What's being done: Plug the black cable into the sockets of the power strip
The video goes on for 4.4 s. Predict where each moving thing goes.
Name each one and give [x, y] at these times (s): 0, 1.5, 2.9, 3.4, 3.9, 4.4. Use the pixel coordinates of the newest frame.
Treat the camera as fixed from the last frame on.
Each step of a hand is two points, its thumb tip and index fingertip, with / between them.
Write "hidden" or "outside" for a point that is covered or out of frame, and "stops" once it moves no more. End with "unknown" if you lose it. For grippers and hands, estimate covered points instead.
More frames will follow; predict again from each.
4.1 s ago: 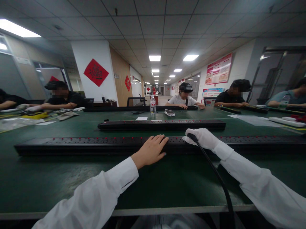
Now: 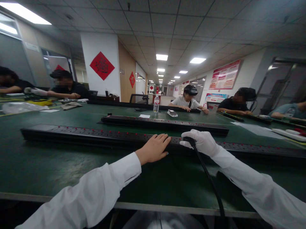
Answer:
black power cable with plug: [191, 141] hidden [186, 136] [197, 120] [189, 138] [189, 140]

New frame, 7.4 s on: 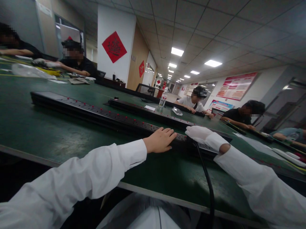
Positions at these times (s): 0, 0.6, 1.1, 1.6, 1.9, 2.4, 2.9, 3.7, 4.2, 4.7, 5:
left hand: [172, 146]/[177, 134] [172, 147]/[178, 134] [172, 147]/[178, 134] [173, 145]/[177, 133] [172, 141]/[170, 129] [171, 144]/[170, 130] [170, 144]/[170, 130] [175, 145]/[169, 132] [175, 142]/[169, 132] [176, 138]/[169, 133] [180, 137]/[174, 137]
right hand: [190, 134]/[189, 135] [194, 142]/[191, 132] [187, 136]/[188, 136] [187, 137]/[188, 136] [187, 136]/[188, 137] [187, 137]/[189, 137] [188, 137]/[189, 137] [188, 138]/[187, 132] [189, 140]/[186, 132] [190, 140]/[186, 131] [188, 137]/[186, 135]

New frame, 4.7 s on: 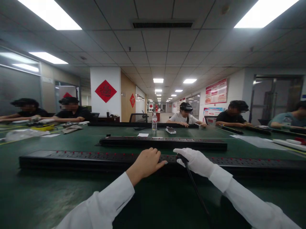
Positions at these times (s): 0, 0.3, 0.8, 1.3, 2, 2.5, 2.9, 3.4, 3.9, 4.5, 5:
left hand: [166, 160]/[159, 156] [168, 158]/[163, 160] [174, 169]/[166, 168] [167, 160]/[162, 160] [165, 151]/[154, 157] [166, 178]/[153, 175] [166, 180]/[153, 180] [167, 186]/[156, 183] [172, 190]/[160, 183] [174, 186]/[160, 182] [163, 160]/[161, 161]
right hand: [180, 158]/[175, 149] [177, 155]/[176, 153] [178, 153]/[177, 152] [179, 153]/[178, 151] [177, 158]/[179, 154] [177, 159]/[180, 156] [179, 160]/[181, 155] [179, 160]/[187, 161] [179, 160]/[184, 159] [180, 160]/[183, 159] [176, 156]/[179, 155]

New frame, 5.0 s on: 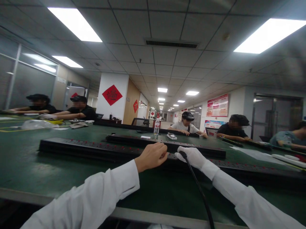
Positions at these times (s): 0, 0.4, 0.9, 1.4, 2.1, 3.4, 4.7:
black power cable with plug: [184, 155] [183, 155] [183, 155] [189, 149] [176, 152] [175, 151] [174, 156]
left hand: [167, 154]/[165, 155] [166, 154]/[164, 153] [168, 160]/[165, 153] [167, 160]/[160, 154] [167, 160]/[160, 154] [167, 161]/[160, 153] [158, 165]/[160, 151]
right hand: [178, 154]/[181, 155] [178, 154]/[180, 154] [178, 154]/[181, 154] [183, 144]/[183, 148] [172, 146]/[173, 148] [169, 149]/[172, 149] [172, 154]/[173, 151]

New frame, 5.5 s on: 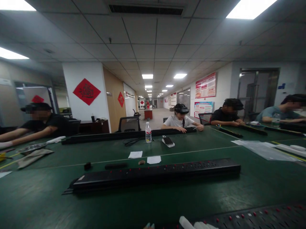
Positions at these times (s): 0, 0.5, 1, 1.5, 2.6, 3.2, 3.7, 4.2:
black power cable with plug: outside outside outside outside outside [184, 228] outside outside

